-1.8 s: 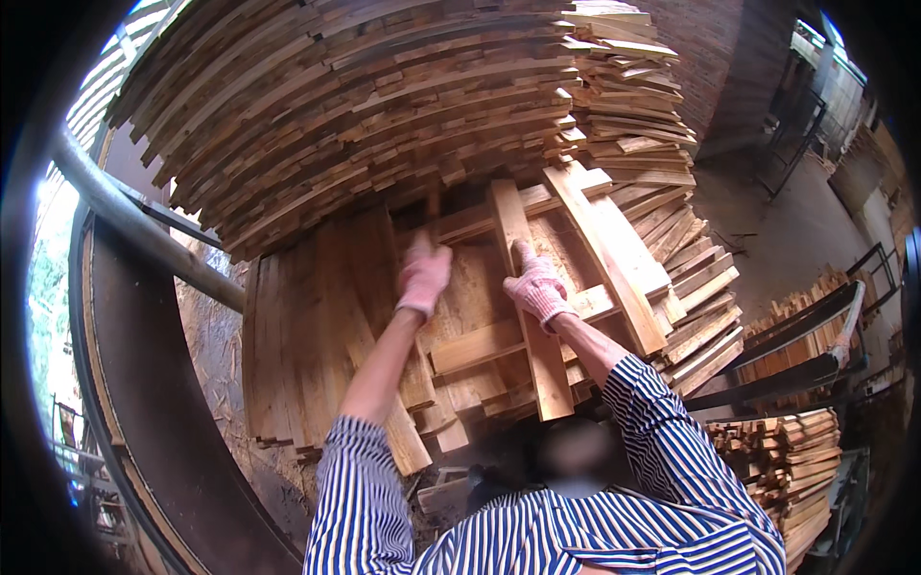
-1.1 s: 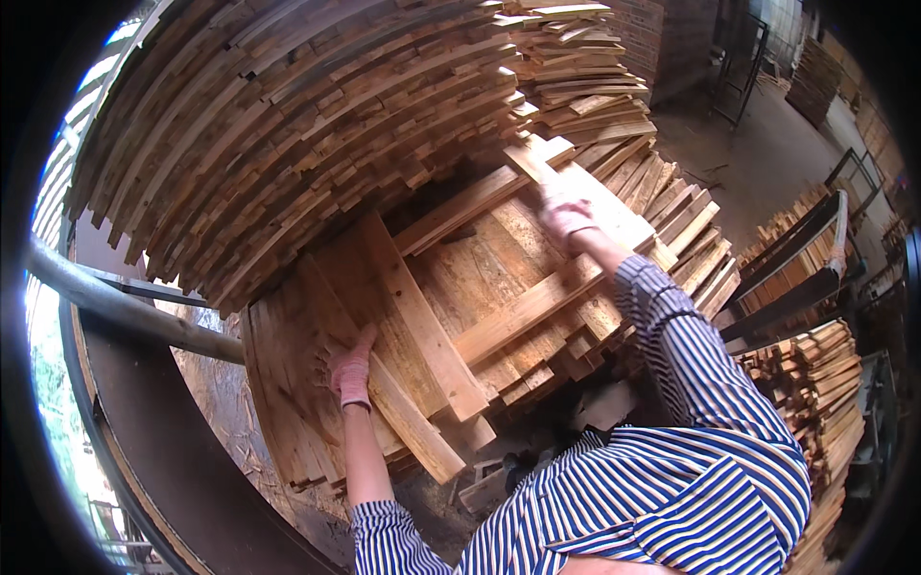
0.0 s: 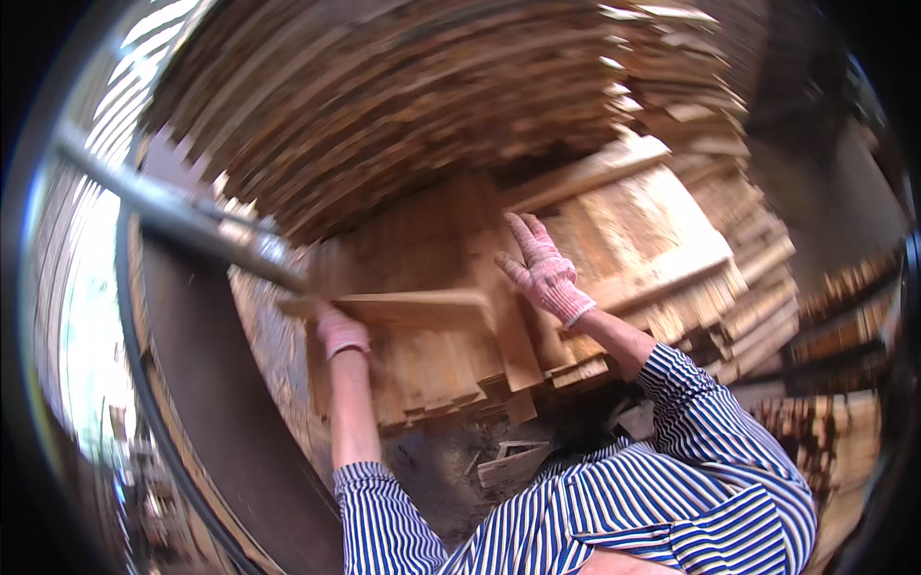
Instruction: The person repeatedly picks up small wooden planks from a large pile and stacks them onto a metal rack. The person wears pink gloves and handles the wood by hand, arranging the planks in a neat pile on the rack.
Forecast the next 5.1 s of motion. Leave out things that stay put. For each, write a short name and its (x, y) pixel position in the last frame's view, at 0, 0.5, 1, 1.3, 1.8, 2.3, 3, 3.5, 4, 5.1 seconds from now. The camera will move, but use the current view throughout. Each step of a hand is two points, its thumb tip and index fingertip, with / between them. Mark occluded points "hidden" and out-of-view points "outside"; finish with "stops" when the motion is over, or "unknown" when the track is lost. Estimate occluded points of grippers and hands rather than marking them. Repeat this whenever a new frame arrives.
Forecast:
long narrow wooden slat: (386, 308) (371, 256) (373, 235) stops
bunch of rough wooden planks: hidden hidden hidden hidden hidden hidden (702, 210) (744, 230) stops
left hand: (312, 292)/(331, 297) (425, 220)/(397, 209) (481, 222)/(448, 210) (491, 231)/(458, 215) (482, 227)/(447, 214) (685, 150)/(687, 146) (688, 242)/(681, 247) (735, 267)/(724, 266) (681, 228)/(679, 219) (747, 228)/(742, 236)
right hand: (495, 264)/(509, 220) (637, 397)/(649, 375) (716, 368)/(723, 358) (769, 354)/(776, 346) (761, 366)/(762, 367) (759, 378)/(761, 375) (739, 274)/(740, 277) (745, 242)/(738, 245) (756, 254)/(738, 259) (748, 238)/(738, 241)

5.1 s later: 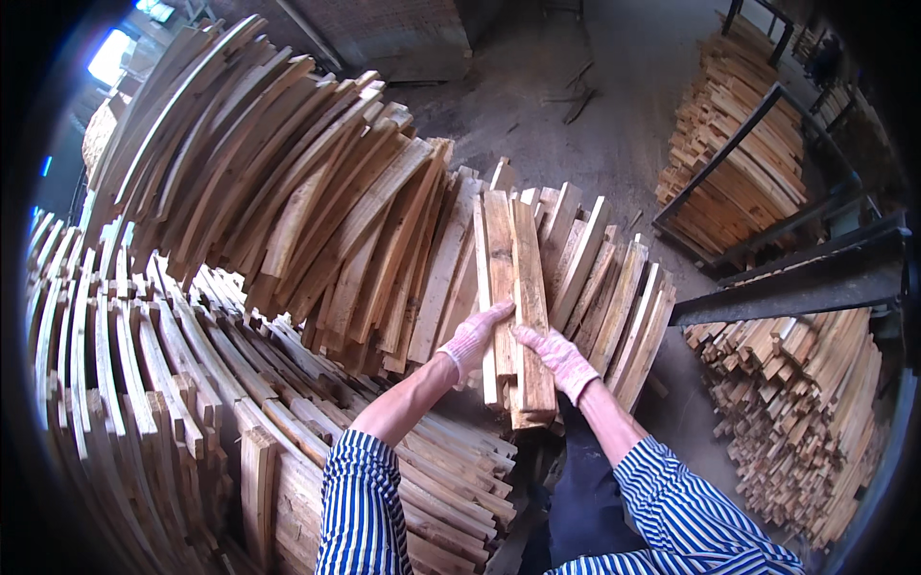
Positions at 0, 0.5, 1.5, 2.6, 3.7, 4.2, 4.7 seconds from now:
bunch of rough wooden planks: (514, 309) (278, 509) outside outside outside outside outside
left hand: (516, 302)/(520, 302) (311, 466)/(295, 389) outside outside outside outside outside/(268, 573)
right hand: (523, 329)/(515, 324) (347, 486)/(354, 375) outside outside outside outside outside

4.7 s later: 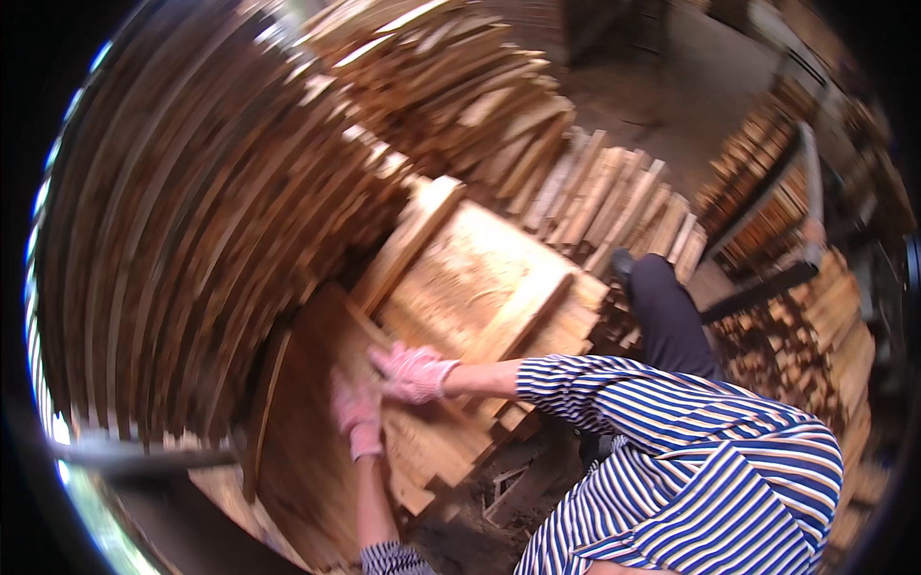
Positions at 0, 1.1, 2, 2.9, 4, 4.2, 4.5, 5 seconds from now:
bunch of rough wooden planks: (391, 395) hidden hidden hidden (371, 399) stops
bunch of pale wooden planks: hidden (576, 205) (664, 222) (635, 142) (414, 333) (410, 386) (411, 391) (413, 363)
left hand: (356, 372)/(332, 366) (563, 260)/(558, 246) (616, 253)/(604, 240) (639, 189)/(610, 165) (345, 330)/(371, 316) (321, 410)/(363, 384) (337, 388)/(367, 368) (393, 343)/(368, 326)
right hand: (385, 389)/(377, 351) (643, 190)/(647, 188) (666, 224)/(652, 229) (636, 166)/(624, 157) (447, 330)/(442, 269) (414, 353)/(415, 311) (382, 382)/(380, 336) (396, 331)/(412, 304)

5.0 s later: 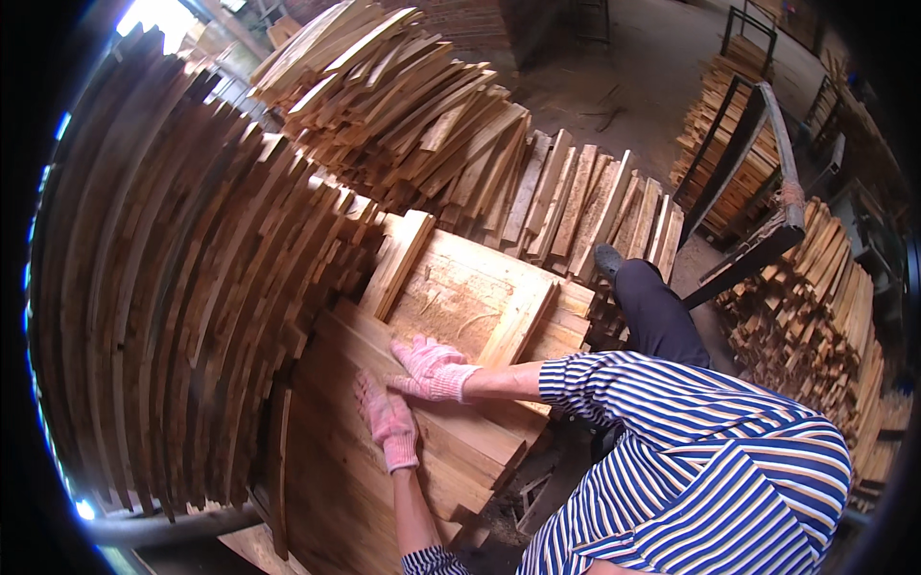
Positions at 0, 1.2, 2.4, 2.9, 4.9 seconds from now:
bunch of wide wooden planks: hidden (569, 182) (583, 180) (587, 186) (386, 276)
left hand: (398, 378)/(371, 365) (528, 232)/(534, 256) (577, 204)/(547, 198) (588, 224)/(568, 224) (362, 283)/(362, 267)
right hand: (398, 368)/(409, 337) (590, 190)/(598, 196) (583, 211)/(605, 204) (586, 215)/(600, 220) (408, 260)/(393, 215)

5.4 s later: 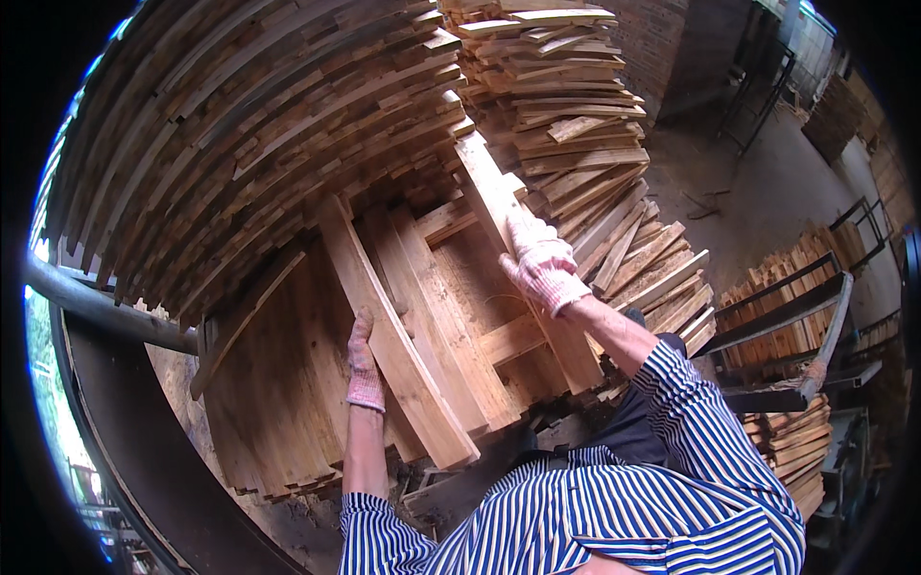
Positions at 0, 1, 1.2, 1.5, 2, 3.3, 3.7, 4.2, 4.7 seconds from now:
bunch of wide wooden planks: (453, 299) (420, 327) (437, 323) (505, 291) (481, 297) hidden hidden hidden hidden
bunch of light wooden planks: hidden hidden hidden hidden hidden (631, 258) (634, 264) (661, 271) (671, 289)
left hand: (359, 307)/(396, 305) (340, 308)/(382, 296) (385, 296)/(413, 296) (463, 280)/(453, 262) (455, 250)/(436, 238) (632, 317)/(610, 306) (580, 295)/(567, 284) (616, 278)/(604, 257) (625, 274)/(615, 258)
right hand: (502, 263)/(516, 215) (442, 278)/(460, 253) (427, 293)/(453, 254) (485, 294)/(491, 251) (480, 273)/(495, 239) (632, 265)/(628, 272) (632, 273)/(628, 276) (657, 286)/(652, 287) (660, 303)/(653, 305)

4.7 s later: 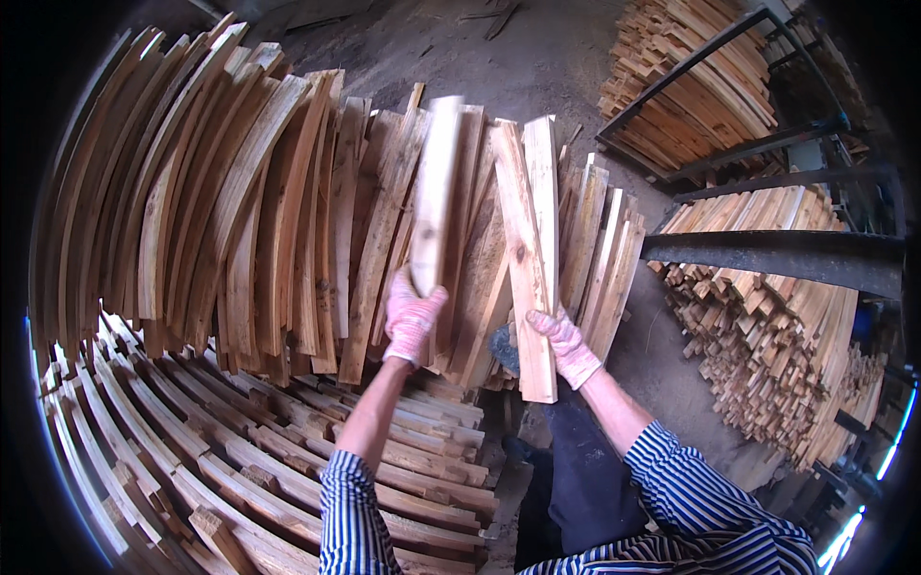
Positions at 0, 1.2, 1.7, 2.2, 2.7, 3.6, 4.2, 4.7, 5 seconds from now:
bunch of light wooden planks: (528, 259) hidden hidden outside outside (331, 565) (334, 548) hidden hidden

